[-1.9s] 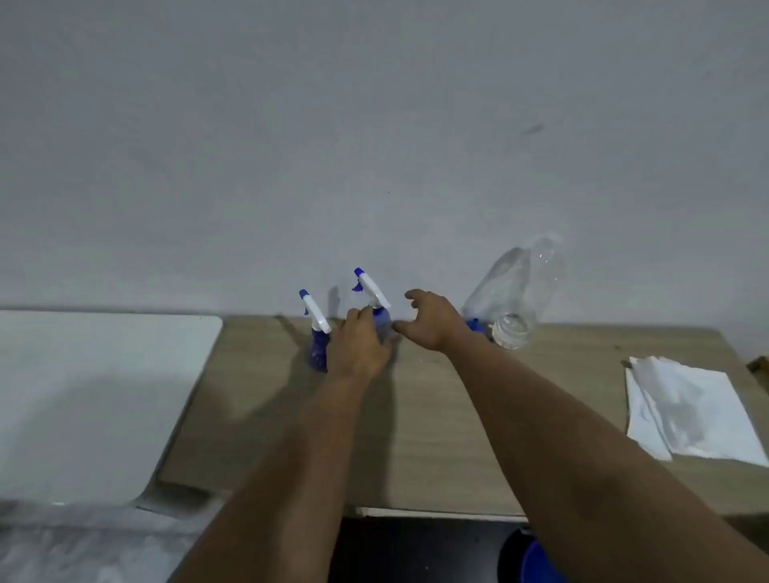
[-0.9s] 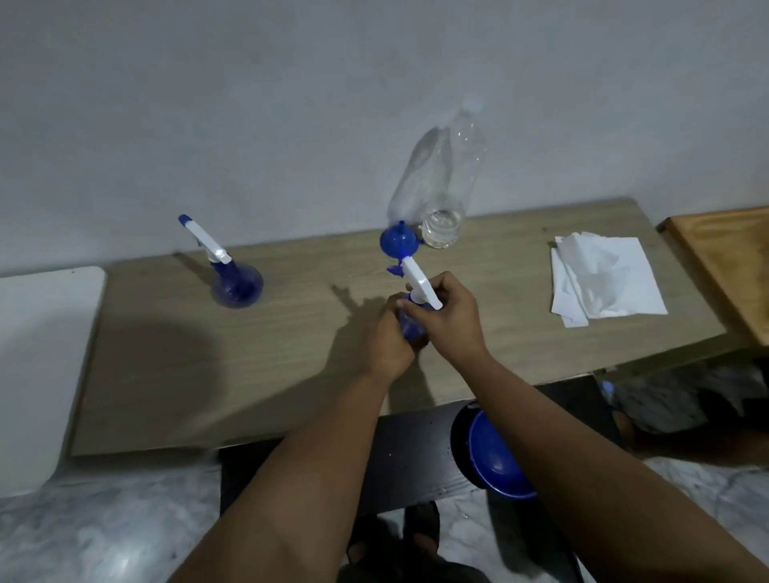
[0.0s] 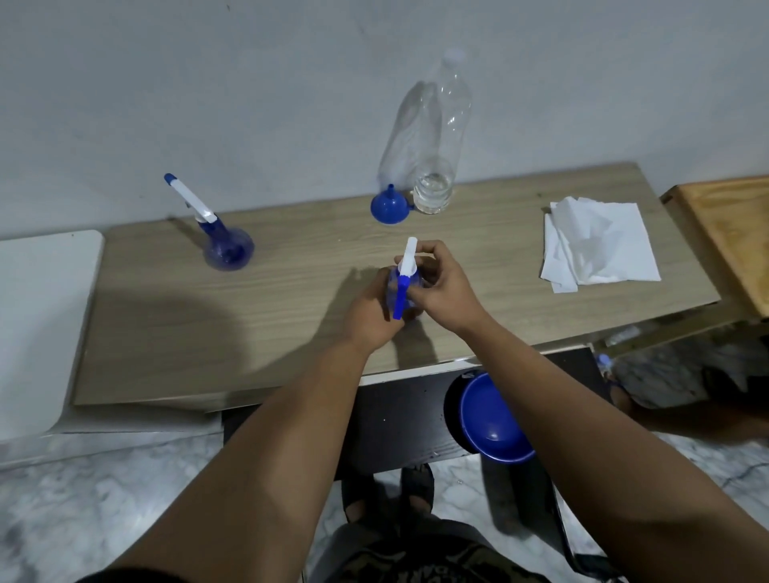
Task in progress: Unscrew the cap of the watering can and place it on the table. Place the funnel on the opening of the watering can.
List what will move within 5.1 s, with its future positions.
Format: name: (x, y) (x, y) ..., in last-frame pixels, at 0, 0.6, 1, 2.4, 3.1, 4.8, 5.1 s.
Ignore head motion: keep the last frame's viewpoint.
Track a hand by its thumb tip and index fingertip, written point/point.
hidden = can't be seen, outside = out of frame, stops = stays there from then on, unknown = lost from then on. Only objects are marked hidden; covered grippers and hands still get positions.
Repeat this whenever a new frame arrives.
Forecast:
tall translucent blue spray bottle: (400, 296) (406, 291) (405, 294) (386, 267) (385, 276) (401, 251) (399, 257)
white and dark blue trigger nozzle: (406, 267) (512, 134) (443, 330) stops
blue plastic funnel: (389, 206) (389, 206) (389, 206) (390, 246) (369, 253) (403, 209) (408, 213)
left hand: (404, 314)/(399, 282) (423, 312)/(406, 280) (422, 315)/(404, 278) (403, 289)/(392, 260) (405, 298)/(387, 261) (401, 262)/(404, 249) (401, 285)/(394, 253)
right hand: (401, 286)/(408, 262) (489, 154)/(489, 139) (456, 335)/(458, 325) (407, 252)/(404, 233) (382, 259)/(352, 232) (398, 238)/(424, 212) (414, 238)/(441, 174)

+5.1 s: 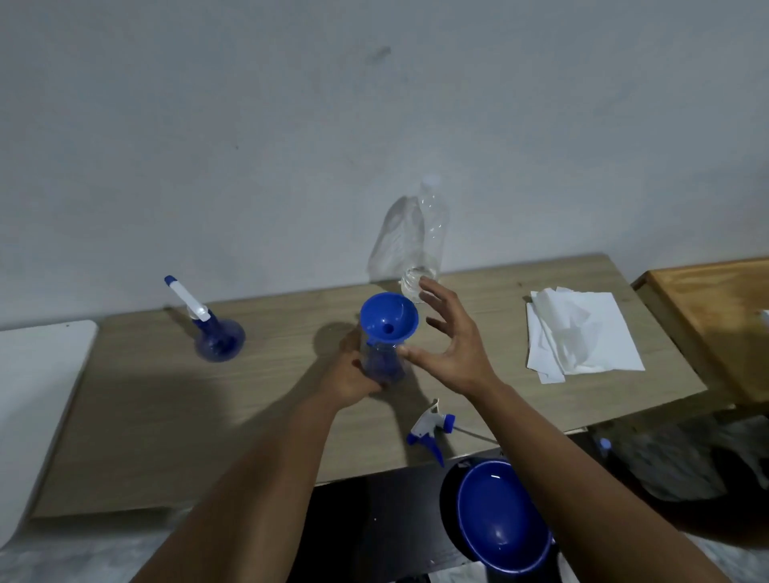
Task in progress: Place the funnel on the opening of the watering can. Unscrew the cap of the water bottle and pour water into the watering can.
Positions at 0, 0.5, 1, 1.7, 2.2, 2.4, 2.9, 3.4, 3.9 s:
clear plastic water bottle: (424, 240) (421, 246) (466, 296) (499, 333) (497, 335) (498, 336) (489, 328) (494, 328) (486, 310)
white bottle cap: (431, 181) (428, 183) (499, 235) (526, 273) (522, 275) (524, 276) (513, 343) (505, 389) (505, 389)
left hand: (387, 381)/(381, 347) (427, 237)/(398, 201) (511, 282)/(477, 237) (538, 323)/(505, 279) (537, 326)/(500, 279) (534, 326)/(503, 282) (525, 321)/(489, 274) (517, 311)/(481, 253) (442, 328)/(387, 262)
right hand: (397, 343)/(422, 282) (414, 195)/(428, 179) (486, 245)/(492, 235) (509, 288)/(526, 272) (518, 290)/(516, 276) (511, 289)/(513, 275) (529, 355)/(531, 346) (487, 370)/(519, 314) (476, 294)/(514, 273)

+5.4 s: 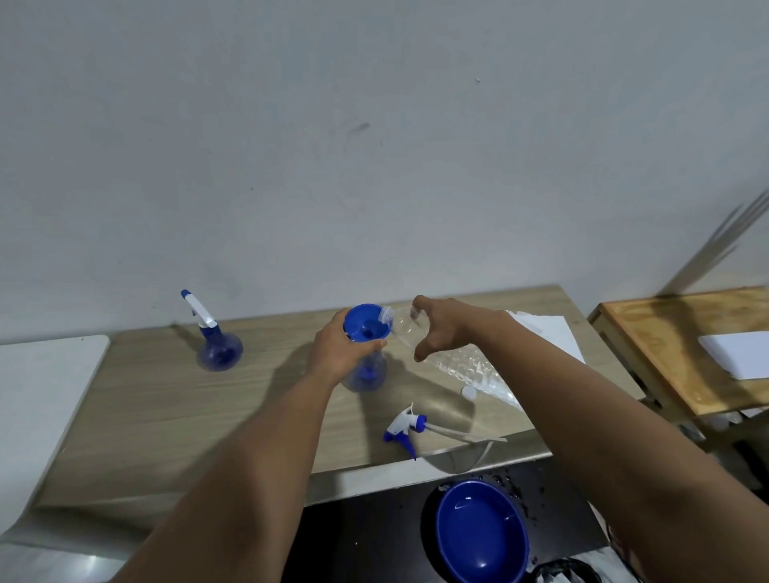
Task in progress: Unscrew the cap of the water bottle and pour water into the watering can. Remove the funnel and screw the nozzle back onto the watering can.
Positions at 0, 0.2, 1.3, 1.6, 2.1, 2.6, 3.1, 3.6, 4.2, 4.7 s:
tall translucent blue spray bottle: (367, 369) (367, 369) (367, 369) (367, 369) (370, 366) (373, 365) (374, 372) (372, 370) (355, 380) (355, 381)
blue plastic funnel: (367, 323) (366, 324) (369, 325) (370, 326) (370, 326) (370, 326) (371, 326) (367, 324) (388, 352) (387, 355)
clear plastic water bottle: (451, 353) (451, 351) (451, 349) (463, 361) (451, 289) (430, 305) (432, 299) stops
left hand: (387, 343)/(363, 314) (388, 344)/(363, 315) (390, 345)/(365, 315) (392, 348)/(361, 309) (386, 362)/(368, 352) (380, 360)/(376, 358) (372, 369)/(365, 353) (379, 370)/(367, 349) (363, 387)/(358, 358) (360, 393)/(359, 360)
right hand: (415, 358)/(416, 318) (414, 359)/(414, 318) (419, 360)/(416, 314) (417, 347)/(426, 304) (432, 277)/(464, 242) (411, 303)/(447, 271) (365, 349)/(371, 293) (372, 347)/(366, 313) (378, 371)/(397, 350) (438, 384)/(440, 368)

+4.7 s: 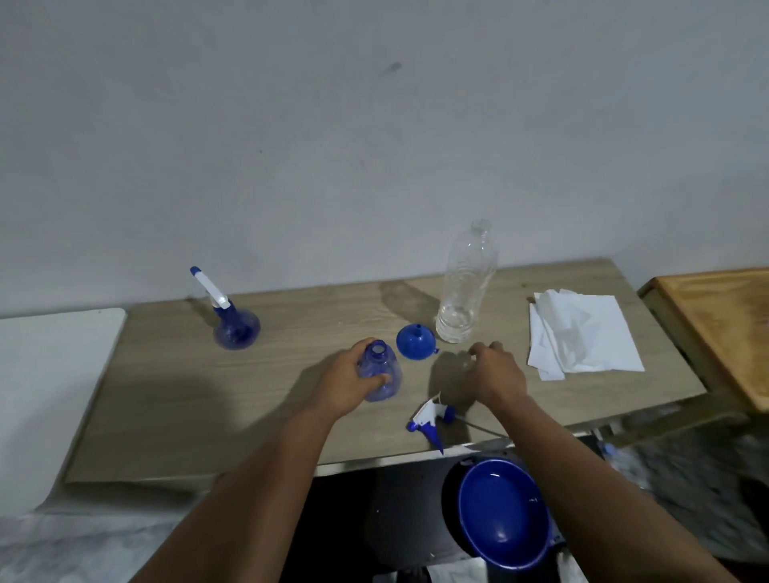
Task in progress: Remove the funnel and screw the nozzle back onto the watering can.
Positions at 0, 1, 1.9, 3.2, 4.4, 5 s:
tall translucent blue spray bottle: (380, 370) (385, 382) (384, 386) stops
white and dark blue trigger nozzle: (428, 416) (450, 282) (371, 337) (389, 340) stops
left hand: (385, 384)/(385, 349) (394, 390)/(386, 355) (394, 392)/(390, 360) stops
right hand: (471, 374)/(473, 355) (446, 305)/(461, 298) (383, 359)/(380, 339) (386, 371)/(386, 358) (382, 376)/(390, 352) (377, 371)/(388, 362)

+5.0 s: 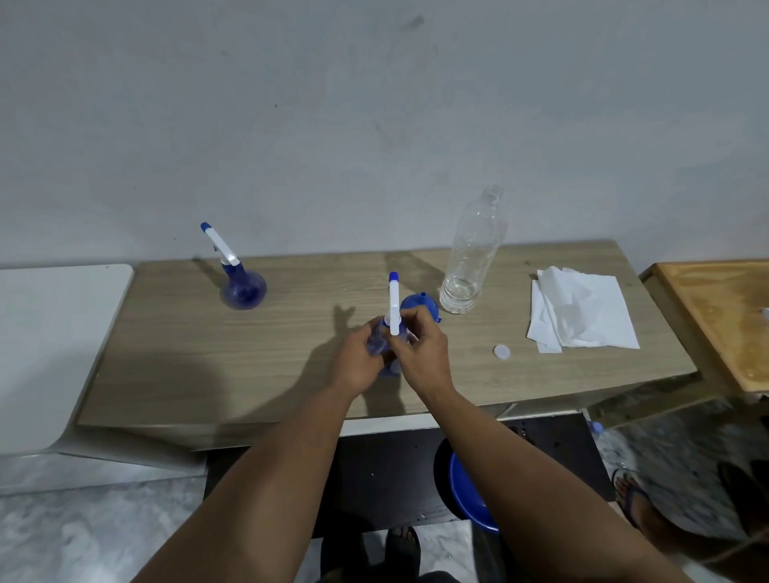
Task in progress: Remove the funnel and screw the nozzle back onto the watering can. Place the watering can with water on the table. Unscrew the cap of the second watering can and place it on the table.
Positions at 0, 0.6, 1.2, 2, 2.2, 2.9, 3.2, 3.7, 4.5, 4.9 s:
tall translucent blue spray bottle: (386, 346) (384, 414) (370, 464) (369, 460) (359, 422) (308, 278) (311, 268) stops
white and dark blue trigger nozzle: (394, 303) (362, 338) (306, 391) (303, 388) (305, 347) (295, 226) stops
round blue spray bottle: (243, 288) (243, 288) (243, 288) (243, 288) (243, 288) (243, 288) (243, 288) (243, 288) (301, 326) (405, 362)
white and blue trigger nozzle: (220, 244) (220, 244) (220, 244) (220, 244) (220, 244) (220, 244) (220, 244) (220, 244) (295, 280) (408, 320)
left hand: (393, 349)/(398, 324) (337, 387)/(324, 352) (273, 408)/(242, 377) (265, 410)/(231, 381) (320, 427)/(286, 379) (317, 287)/(299, 267) (309, 281)/(296, 262) (254, 307)/(214, 289) (308, 335)/(294, 316) (404, 371)/(405, 358)
right hand: (383, 330)/(393, 323) (356, 358)/(343, 353) (295, 405)/(318, 415) (290, 400)/(313, 406) (299, 362)/(313, 370) (295, 255)/(302, 249) (298, 252)/(302, 237) (254, 294)/(262, 275) (287, 308)/(304, 300) (395, 343)/(415, 334)

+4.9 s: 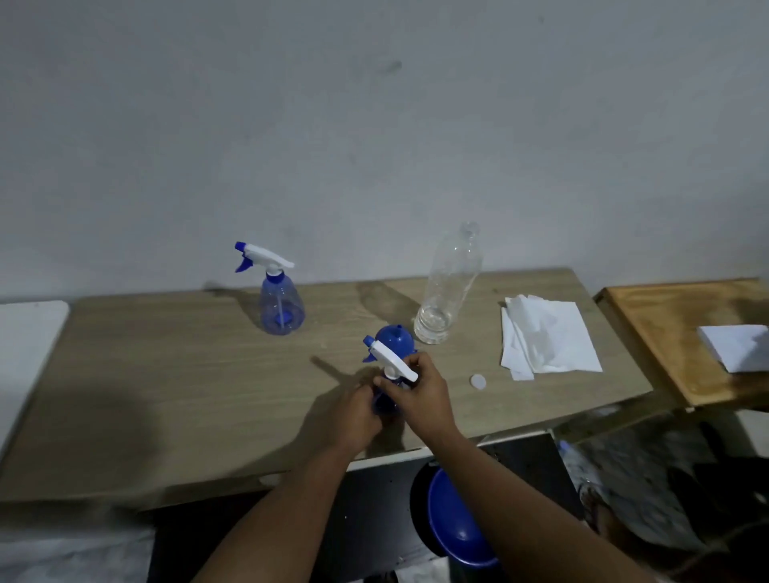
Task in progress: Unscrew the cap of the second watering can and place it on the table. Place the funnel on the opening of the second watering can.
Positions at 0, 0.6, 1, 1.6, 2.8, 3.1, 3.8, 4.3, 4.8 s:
white and blue trigger nozzle: (390, 358) (407, 372) (414, 376) (420, 387) (453, 393) (445, 397) (439, 399) stops
blue plastic funnel: (395, 339) (395, 339) (395, 339) (395, 339) (395, 339) (395, 339) (382, 357) (403, 311) (390, 358)
left hand: (386, 410)/(386, 396) (393, 427)/(390, 381) (394, 424)/(395, 384) (400, 421)/(389, 407) (399, 422)/(384, 384) (401, 422)/(384, 380) (383, 410)/(375, 372) (390, 414)/(380, 378) (380, 414)/(382, 397)
right hand: (377, 382)/(397, 371) (395, 396)/(401, 379) (392, 401)/(407, 384) (400, 396)/(399, 373) (449, 402)/(449, 405) (437, 405)/(443, 388) (397, 371)/(392, 341) (389, 316)/(410, 292) (384, 390)/(405, 353)

